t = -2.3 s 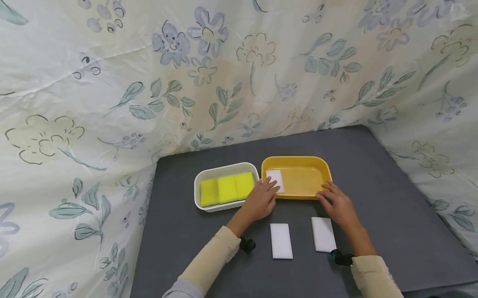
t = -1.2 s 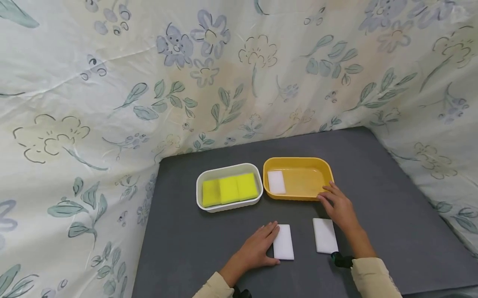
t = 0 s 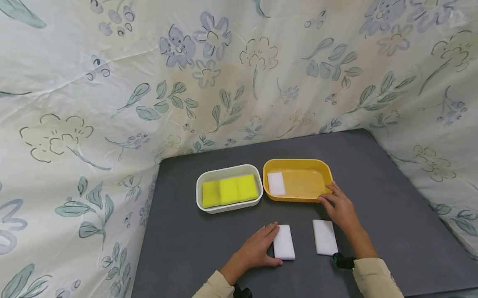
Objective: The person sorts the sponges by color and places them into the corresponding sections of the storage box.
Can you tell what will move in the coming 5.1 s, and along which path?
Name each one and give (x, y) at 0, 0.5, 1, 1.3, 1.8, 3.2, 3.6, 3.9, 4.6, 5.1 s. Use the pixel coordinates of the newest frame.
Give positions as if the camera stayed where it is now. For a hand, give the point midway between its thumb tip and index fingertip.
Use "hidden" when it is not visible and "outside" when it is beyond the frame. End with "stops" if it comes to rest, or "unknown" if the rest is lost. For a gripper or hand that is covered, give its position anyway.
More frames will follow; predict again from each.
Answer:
white rectangular sponge: (284, 242) (287, 239) (297, 216) (298, 205) (299, 197) (294, 186) stops
left hand: (283, 245) (288, 243) (299, 223) (301, 211) (301, 201) (300, 192) stops

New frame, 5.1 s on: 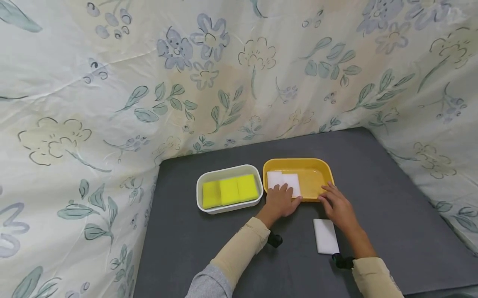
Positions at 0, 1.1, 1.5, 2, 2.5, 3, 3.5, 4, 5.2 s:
white rectangular sponge: (326, 236) (326, 236) (327, 236) (324, 236) (313, 214) (310, 199) (313, 193) (314, 191) (309, 184)
left hand: (299, 194) (333, 255) (333, 248) (327, 246) (315, 225) (314, 207) (316, 200) (318, 196) (312, 192)

